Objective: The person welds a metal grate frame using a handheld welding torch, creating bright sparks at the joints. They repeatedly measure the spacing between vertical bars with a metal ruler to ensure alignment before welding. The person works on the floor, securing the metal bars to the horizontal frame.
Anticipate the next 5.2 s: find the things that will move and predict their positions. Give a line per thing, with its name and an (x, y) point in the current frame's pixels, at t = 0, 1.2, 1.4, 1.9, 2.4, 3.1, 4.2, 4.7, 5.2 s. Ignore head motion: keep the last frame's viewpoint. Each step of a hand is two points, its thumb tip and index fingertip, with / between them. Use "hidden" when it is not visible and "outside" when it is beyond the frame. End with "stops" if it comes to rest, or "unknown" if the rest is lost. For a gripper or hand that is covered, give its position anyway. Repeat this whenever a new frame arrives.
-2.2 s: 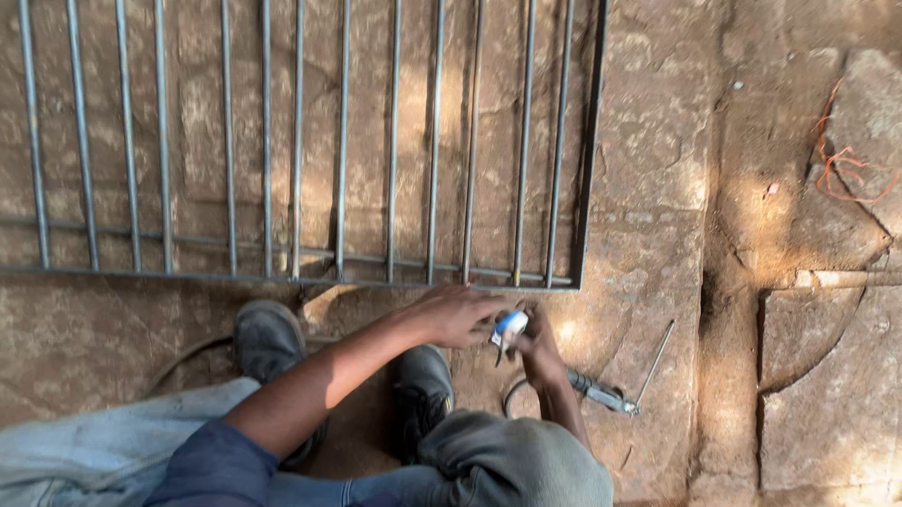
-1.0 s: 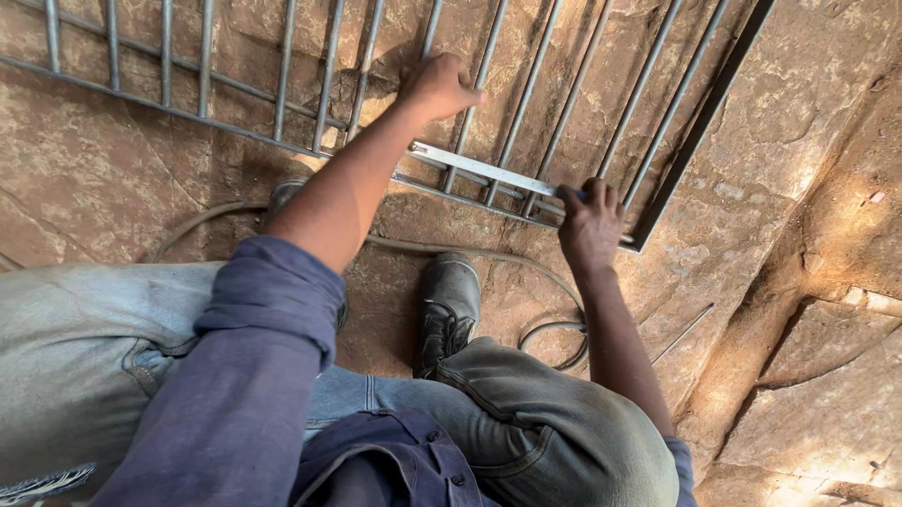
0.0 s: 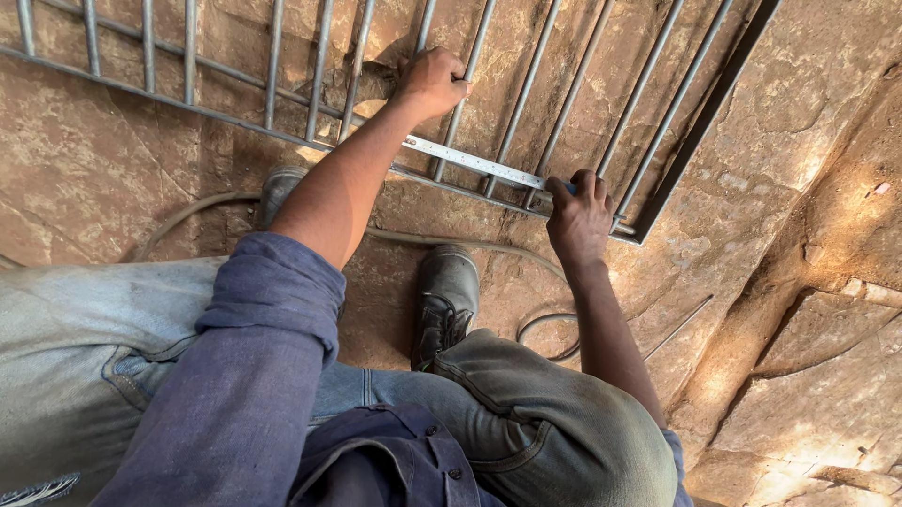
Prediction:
white and blue tape measure: (565, 187) (606, 203) (603, 203) (567, 191) (562, 191) (578, 249) (543, 279) stops
black and blue welding electrode holder: (631, 352) (631, 352) (631, 352) (631, 352) (631, 352) (631, 352) hidden hidden (600, 227)
left hand: (472, 88)/(464, 91) (468, 88)/(458, 85) (467, 89)/(459, 85) (469, 89)/(460, 92) (476, 85)/(466, 86) (471, 93)/(461, 94) (476, 86)/(467, 74) (480, 76)/(470, 60) (488, 95)/(479, 90)
right hand: (561, 195)/(547, 186) (597, 207)/(586, 197) (596, 209)/(585, 199) (569, 196)/(551, 187) (558, 196)/(545, 185) (573, 260)/(563, 241) (594, 194)/(615, 177) (576, 147)/(606, 117) (586, 264)/(616, 222)

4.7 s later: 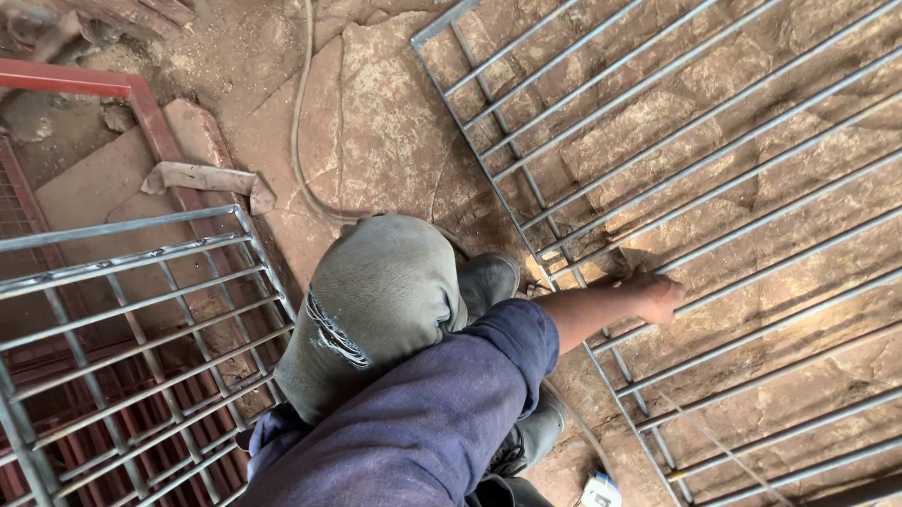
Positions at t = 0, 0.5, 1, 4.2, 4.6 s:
black and blue welding electrode holder: hidden (719, 505) (732, 488) outside outside
left hand: (669, 319)/(669, 303) (660, 333)/(655, 323) (647, 327)/(639, 321) unknown
right hand: (710, 432)/(748, 431) outside (659, 504)/(702, 499) outside outside

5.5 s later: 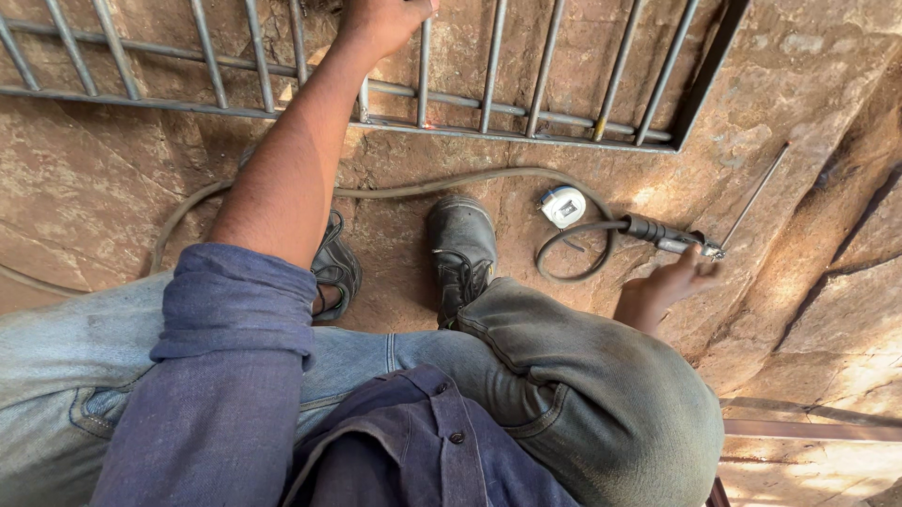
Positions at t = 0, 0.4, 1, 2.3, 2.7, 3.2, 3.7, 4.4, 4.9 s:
white and blue tape measure: (562, 206) (557, 200) (599, 112) (639, 99) (619, 100) (617, 100) (609, 182) (531, 114) (474, 34)
right hand: (700, 246)/(716, 253) (549, 220)/(569, 178) (572, 113)/(590, 86) (642, 112)/(616, 98) (627, 117)/(600, 96) (622, 114)/(600, 97) (606, 190)/(596, 166) (513, 130)/(523, 103) (457, 42)/(473, 6)

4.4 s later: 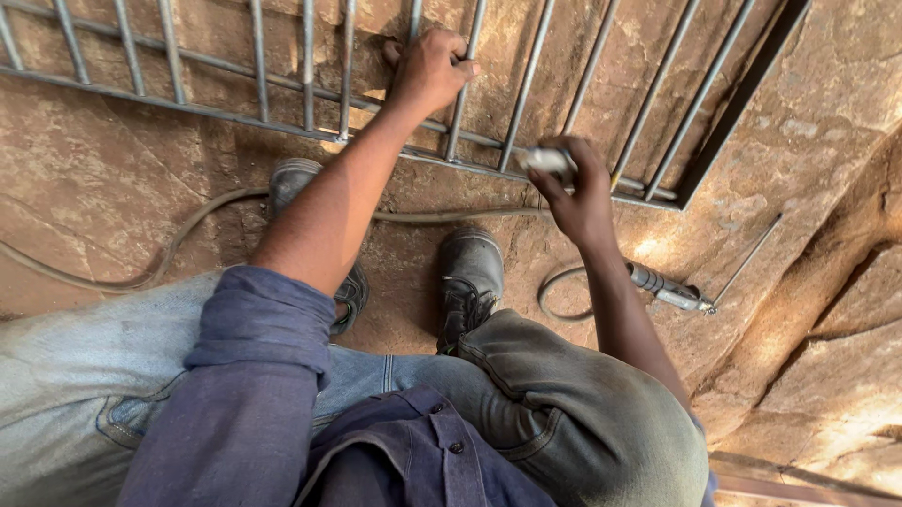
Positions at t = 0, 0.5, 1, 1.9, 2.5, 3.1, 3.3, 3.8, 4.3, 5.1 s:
white and blue tape measure: (550, 162) (503, 85) (512, 139) (554, 154) (555, 207) (560, 250) stops
black and blue welding electrode holder: (665, 289) (665, 289) (665, 289) (665, 289) (665, 289) (665, 289) (665, 289) (691, 288) (632, 164) (589, 161)
left hand: (485, 65)/(464, 70) (486, 60)/(469, 59) (479, 56)/(469, 58) (490, 65)/(471, 65) (484, 68)/(465, 72) (474, 83)/(462, 85) (473, 83)/(461, 86) (475, 76)/(459, 79) stops
right hand: (531, 174)/(542, 150) (487, 88)/(505, 58) (496, 148)/(512, 124) (567, 173)/(539, 151) (567, 214)/(538, 179) (625, 278)/(621, 268) (693, 329)/(667, 326) (711, 301)/(714, 276) (612, 207)/(650, 161) (570, 210)/(607, 154)

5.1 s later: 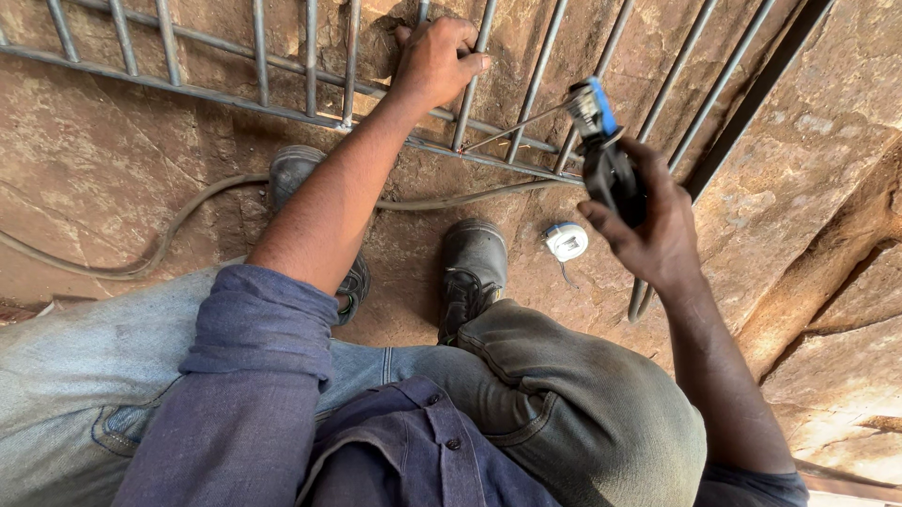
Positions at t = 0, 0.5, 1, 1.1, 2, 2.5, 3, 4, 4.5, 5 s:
white and blue tape measure: (567, 241) (567, 241) (567, 241) (567, 241) (567, 241) (567, 241) (572, 226) (655, 161) (635, 160) (635, 161)
black and blue welding electrode holder: (606, 155) (577, 173) (596, 135) (598, 133) (716, 290) (697, 282) (718, 297) stops
left hand: (488, 60)/(475, 61) (487, 61)/(475, 60) (491, 60)/(476, 58) (490, 61)/(476, 59) (486, 56)/(469, 53) (488, 46)/(463, 50) (517, 96)/(540, 75) (517, 40)/outside (547, 54)/(527, 57) (547, 50)/(527, 57)
right hand: (581, 203)/(620, 145) (557, 222)/(594, 158) (577, 186)/(609, 117) (578, 178)/(607, 112) (745, 291)/(732, 275) (672, 279)/(689, 269) (545, 231)/(568, 200) (647, 161)/(625, 144) (631, 166)/(607, 141) (631, 167)/(607, 143)

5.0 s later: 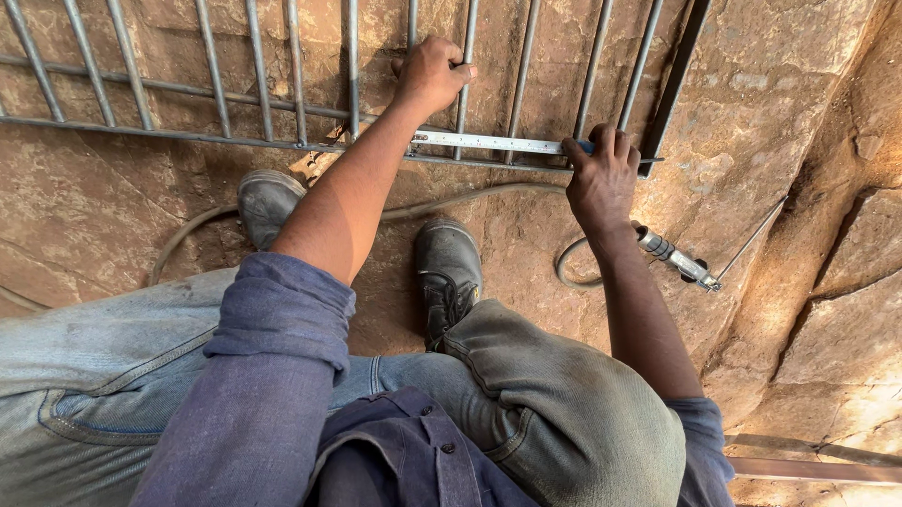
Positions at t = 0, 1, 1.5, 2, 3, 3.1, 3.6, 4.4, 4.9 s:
white and blue tape measure: (582, 148) (636, 147) (642, 155) (572, 233) (572, 217) stops
black and blue welding electrode holder: (676, 259) (676, 259) (676, 259) (676, 259) (747, 207) (730, 172) (607, 149) (597, 153) (593, 166)
left hand: (486, 64)/(470, 73) (483, 68)/(468, 78) (484, 70)/(467, 76) (479, 82)/(464, 90) stops
right hand: (591, 160)/(564, 141) (632, 148)/(610, 143) (632, 156)/(620, 144) (571, 241)/(575, 221) (736, 250)/(716, 226) (721, 226)/(712, 193) (598, 206)/(634, 145) (586, 217)/(622, 152) (577, 230)/(617, 163)

